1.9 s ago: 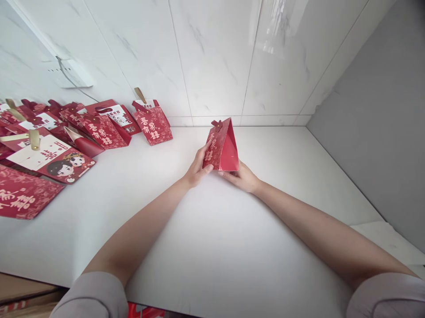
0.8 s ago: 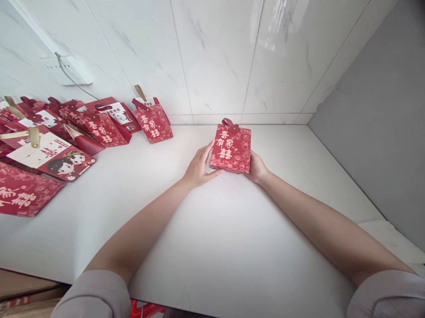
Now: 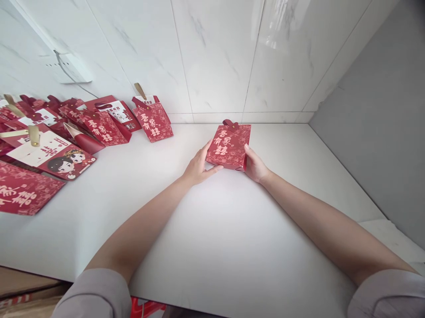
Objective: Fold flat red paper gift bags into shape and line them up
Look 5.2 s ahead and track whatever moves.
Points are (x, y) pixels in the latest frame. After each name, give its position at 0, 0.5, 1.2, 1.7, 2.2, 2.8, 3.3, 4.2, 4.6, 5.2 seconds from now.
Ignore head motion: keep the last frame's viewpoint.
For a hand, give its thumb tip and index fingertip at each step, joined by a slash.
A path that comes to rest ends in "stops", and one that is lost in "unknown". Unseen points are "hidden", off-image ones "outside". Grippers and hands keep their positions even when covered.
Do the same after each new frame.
left hand: (221, 168)/(212, 138) (221, 168)/(211, 139) (221, 168)/(212, 139) (221, 168)/(212, 139) (222, 169)/(213, 139) (222, 168)/(216, 149) stops

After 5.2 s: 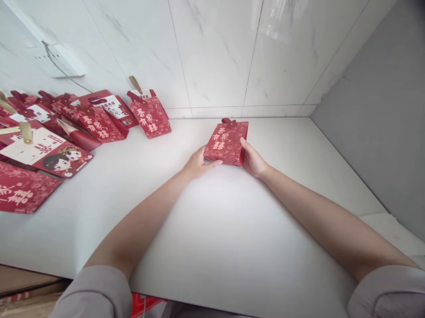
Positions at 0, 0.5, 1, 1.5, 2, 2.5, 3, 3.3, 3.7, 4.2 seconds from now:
red floral paper gift bag with red ribbon handle: (226, 142) (233, 136) (221, 148) (218, 150) (218, 150) (217, 149) (217, 146) (222, 143) stops
left hand: (221, 161)/(217, 146) (225, 168)/(209, 133) (217, 159)/(215, 137) (213, 158)/(215, 140) (213, 158)/(213, 139) (207, 156)/(214, 141) (199, 143)/(207, 142) (210, 150)/(211, 143) stops
right hand: (241, 137)/(225, 138) (238, 142)/(233, 132) (226, 161)/(226, 133) (225, 163)/(222, 134) unknown

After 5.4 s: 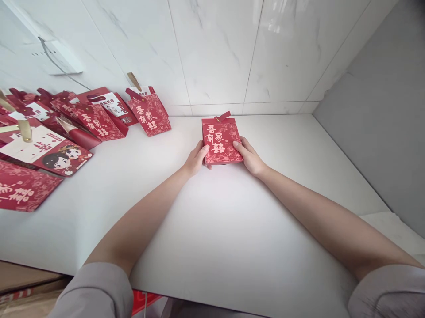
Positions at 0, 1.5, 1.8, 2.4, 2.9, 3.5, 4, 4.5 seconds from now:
red floral paper gift bag with red ribbon handle: (222, 140) (217, 146) (217, 147) (217, 146) (217, 146) (214, 141) (224, 153) (214, 150)
left hand: (209, 145)/(212, 141) (191, 134)/(203, 129) (196, 138)/(202, 129) (195, 137)/(201, 131) (195, 136)/(202, 132) (199, 141)/(194, 125) (216, 156)/(217, 153) (219, 168)/(213, 134)
right hand: (234, 140)/(231, 137) (224, 162)/(233, 130) (224, 161)/(233, 130) (224, 160)/(233, 131) (223, 159)/(233, 131) (227, 156)/(231, 128) (233, 148)/(230, 141) (226, 162)/(219, 146)

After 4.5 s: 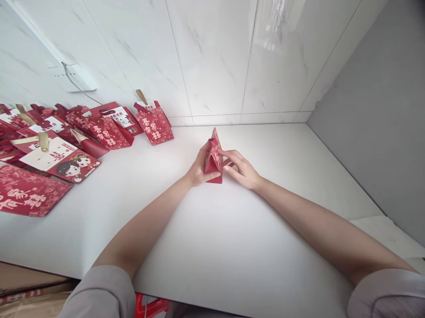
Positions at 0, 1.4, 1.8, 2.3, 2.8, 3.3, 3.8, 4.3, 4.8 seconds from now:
left hand: (218, 174)/(212, 143) (217, 164)/(219, 148) (217, 165)/(220, 147) (217, 163)/(219, 147) (218, 164)/(220, 149) (218, 164)/(220, 148) (218, 164)/(221, 148) stops
right hand: (224, 168)/(218, 154) (231, 153)/(228, 160) (231, 153)/(230, 159) (231, 154)/(228, 159) (235, 150)/(237, 166) (235, 150)/(235, 164) (234, 152)/(232, 156) stops

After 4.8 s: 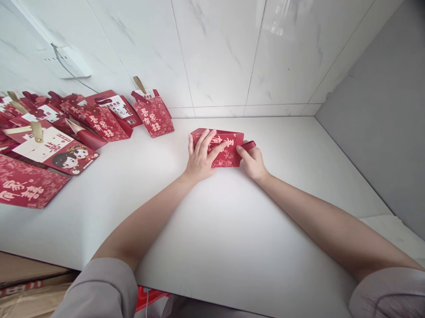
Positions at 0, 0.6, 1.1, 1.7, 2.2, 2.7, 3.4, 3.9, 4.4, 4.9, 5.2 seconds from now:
red floral paper gift bag with red ribbon handle: (219, 148) (220, 148) (218, 147) (217, 147) (212, 143) (209, 140) (204, 134) (209, 138) (210, 139) (207, 137) (205, 136)
left hand: (217, 158)/(225, 142) (216, 160)/(227, 143) (216, 160)/(225, 142) (219, 159)/(223, 141) (216, 154)/(215, 136) (216, 152)/(209, 133) (211, 149)/(200, 127) (214, 151)/(207, 130) (216, 153)/(211, 132) (214, 150)/(205, 130) (214, 150)/(203, 129)
right hand: (237, 145)/(236, 151) (234, 146)/(233, 151) (235, 145)/(234, 147) (239, 144)/(235, 148) (240, 142)/(243, 147) (232, 150)/(230, 154) (228, 158)/(230, 135) (230, 154)/(235, 149) (230, 154)/(230, 149) (235, 151)/(232, 136) (233, 150)/(235, 143)

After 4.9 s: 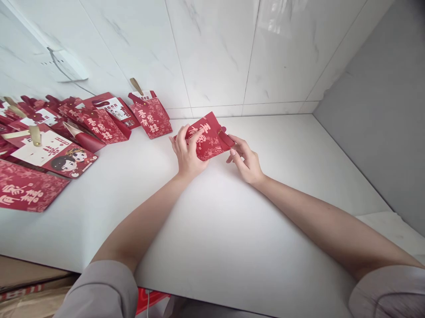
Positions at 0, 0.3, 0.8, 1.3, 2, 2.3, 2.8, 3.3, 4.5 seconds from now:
red floral paper gift bag with red ribbon handle: (204, 138) (202, 137) (205, 138) (206, 139) (207, 140) (207, 140) (206, 138) (217, 149) (220, 153)
left hand: (211, 151)/(201, 130) (211, 151)/(200, 129) (213, 152)/(202, 130) (213, 152)/(205, 131) (214, 153)/(207, 132) (215, 152)/(208, 132) (214, 151)/(204, 131) (218, 161)/(222, 144) (219, 167)/(222, 151)
right hand: (231, 151)/(228, 137) (230, 151)/(232, 143) (227, 154)/(237, 148) (231, 150)/(238, 151) (231, 150)/(235, 148) (232, 149)/(234, 145) (234, 148)/(234, 145) (249, 137)/(250, 137) (247, 142)/(241, 152)

